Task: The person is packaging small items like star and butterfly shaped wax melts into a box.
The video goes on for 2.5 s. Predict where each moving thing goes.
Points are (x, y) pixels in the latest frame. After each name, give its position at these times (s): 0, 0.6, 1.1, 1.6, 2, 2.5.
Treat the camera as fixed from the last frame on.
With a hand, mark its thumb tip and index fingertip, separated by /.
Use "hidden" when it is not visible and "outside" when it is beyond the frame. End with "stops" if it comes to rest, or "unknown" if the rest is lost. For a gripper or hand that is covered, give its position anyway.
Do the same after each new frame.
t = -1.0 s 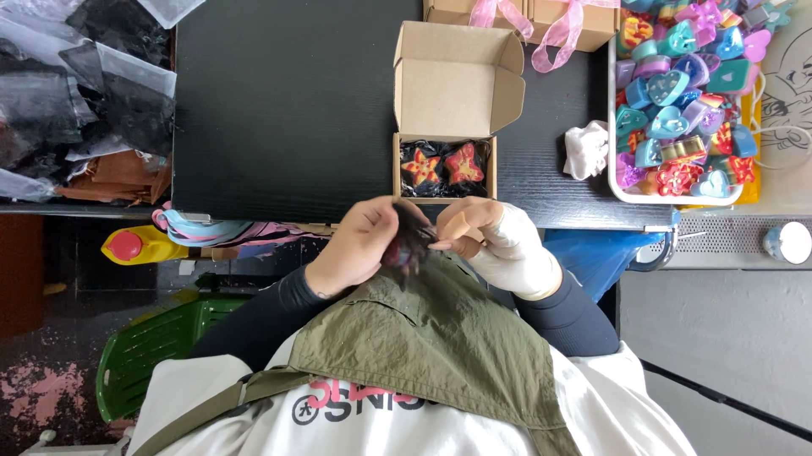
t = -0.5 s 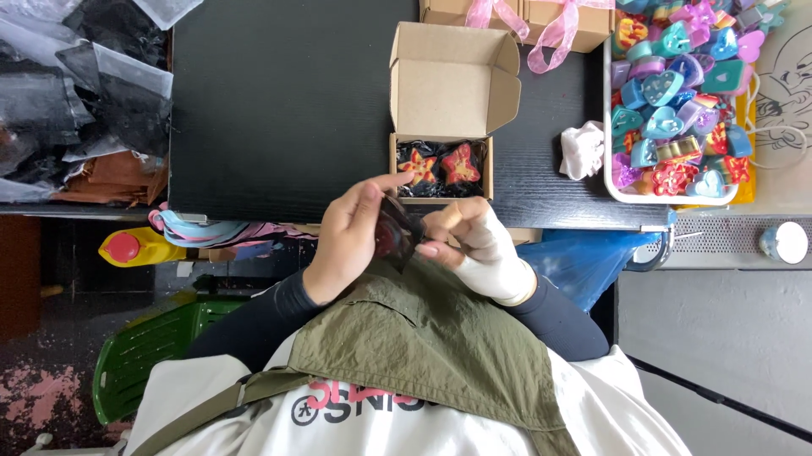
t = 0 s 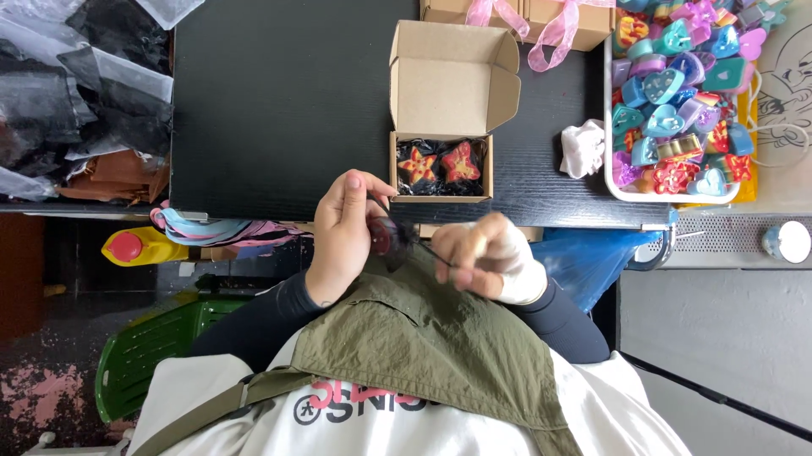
black organza pouch with pink wax melt: (387, 236) (466, 167) (442, 171) (443, 167) (448, 170) (372, 143)
left hand: (352, 175)/(386, 194) (422, 186)/(409, 171) (415, 205)/(403, 202) (449, 193)/(444, 154) (438, 191)/(443, 153) (380, 158)/(370, 124)
right hand: (457, 289)/(470, 274) (486, 158)/(511, 130) (452, 158)/(458, 131) (462, 164)/(478, 138) (469, 167)/(487, 145) (421, 202)/(412, 163)

